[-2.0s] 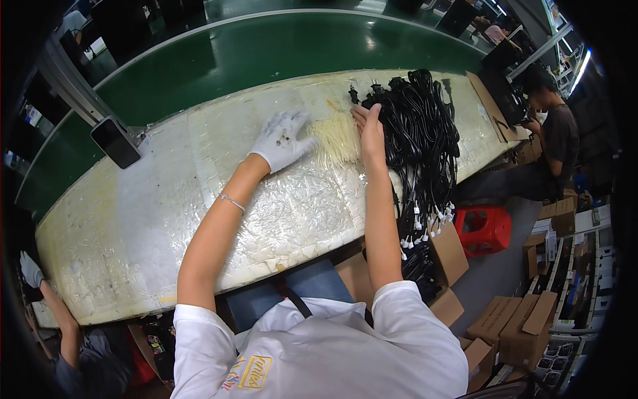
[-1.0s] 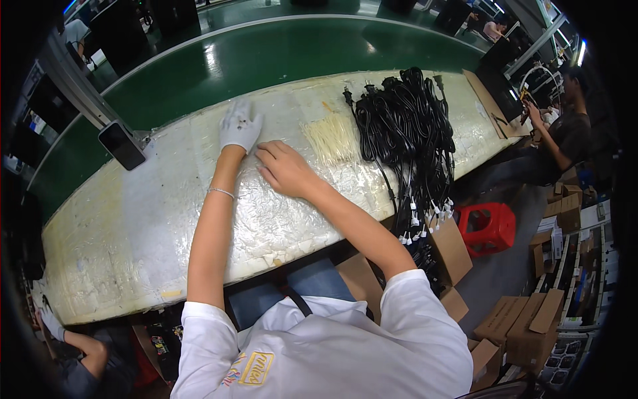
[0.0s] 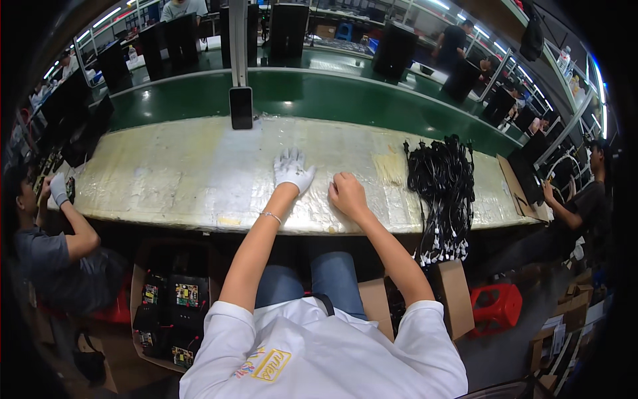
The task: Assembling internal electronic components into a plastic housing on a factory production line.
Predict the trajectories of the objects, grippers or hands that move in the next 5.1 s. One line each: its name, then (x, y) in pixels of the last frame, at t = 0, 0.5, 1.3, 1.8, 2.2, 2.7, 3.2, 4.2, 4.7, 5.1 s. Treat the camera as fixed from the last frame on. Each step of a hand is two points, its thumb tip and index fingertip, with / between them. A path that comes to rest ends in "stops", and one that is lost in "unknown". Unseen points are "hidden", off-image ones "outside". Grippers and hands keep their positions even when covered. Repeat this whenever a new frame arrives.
left hand: (313, 167)/(300, 150) (312, 156)/(302, 140) (312, 148)/(306, 137) (312, 151)/(307, 141) (311, 152)/(307, 142) (312, 153)/(308, 142) (310, 152)/(305, 141) (316, 150)/(311, 141) stops
right hand: (331, 184)/(337, 185) (394, 180)/(428, 132) (479, 143)/(465, 88) (387, 193)/(367, 186) (324, 139)/(332, 132) unknown

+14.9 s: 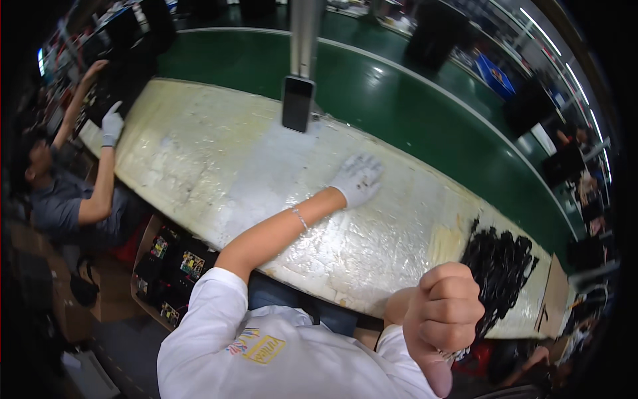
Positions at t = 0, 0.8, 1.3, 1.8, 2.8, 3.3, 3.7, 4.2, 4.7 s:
black plastic housing with metal heat sinks: (122, 88) (122, 88) (143, 142) (209, 204) (394, 210) stops
black cover panel with circuit board: hidden (120, 106) (138, 118) (197, 161) (416, 200) (355, 269) (341, 286) stops
bundled black power cord: hidden hidden hidden hidden hidden hidden (504, 277) (513, 280) (404, 192)
left hand: (377, 184)/(378, 167) (160, 129)/(137, 128) (174, 155)/(166, 149) (169, 160)/(168, 148) (372, 198)/(361, 176) (293, 266)/(308, 261) (289, 314)/(300, 279) (296, 281)/(299, 267) (401, 172)/(424, 181)

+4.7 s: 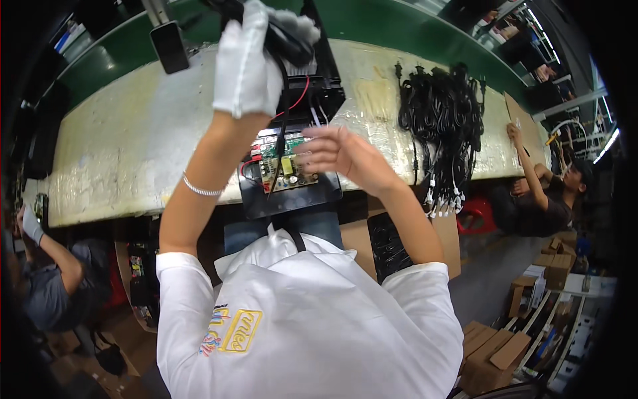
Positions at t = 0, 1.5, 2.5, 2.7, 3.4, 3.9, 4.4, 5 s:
bundled black power cord: (274, 35) (307, 43) (299, 29) (300, 35) stops
white zip tie: hidden hidden hidden hidden hidden hidden (384, 97) (328, 131)
left hand: (248, 9)/(282, 11) outside/(305, 8) outside (307, 35)/(295, 24) (309, 140)/(317, 135) (313, 141)/(317, 131) (313, 139)/(316, 128) (315, 135)/(314, 131)
right hand: (341, 125)/(305, 135) (320, 153)/(315, 151) (328, 149)/(326, 138) (382, 104)/(374, 93) (364, 123)/(364, 119) (353, 121)/(352, 115) (386, 97)/(382, 95) (332, 135)/(333, 133)

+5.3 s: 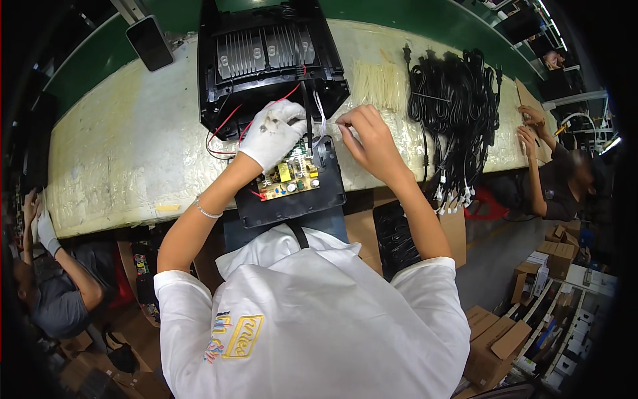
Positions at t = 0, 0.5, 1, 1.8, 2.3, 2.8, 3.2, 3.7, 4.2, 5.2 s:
white zip tie: (327, 123) (303, 124) (335, 124) (326, 123) (338, 123) (338, 125) (338, 124) (343, 128) (342, 123) hidden
left hand: (301, 126)/(300, 123) (288, 130)/(286, 130) (313, 133)/(332, 120) (320, 130)/(319, 124) (323, 140)/(338, 131) (315, 135)/(333, 121) (315, 138)/(330, 122) (326, 136)/(338, 124) (340, 123)/(315, 110) (287, 248)/(291, 239)
right hand: (344, 128)/(344, 123) (325, 137)/(320, 127) (344, 130)/(344, 123) (333, 129)/(332, 120) (341, 130)/(341, 123) (346, 131)/(347, 124) (346, 130)/(347, 123) (346, 133)/(347, 126) (349, 125)/(352, 122) (253, 136)/(224, 146)

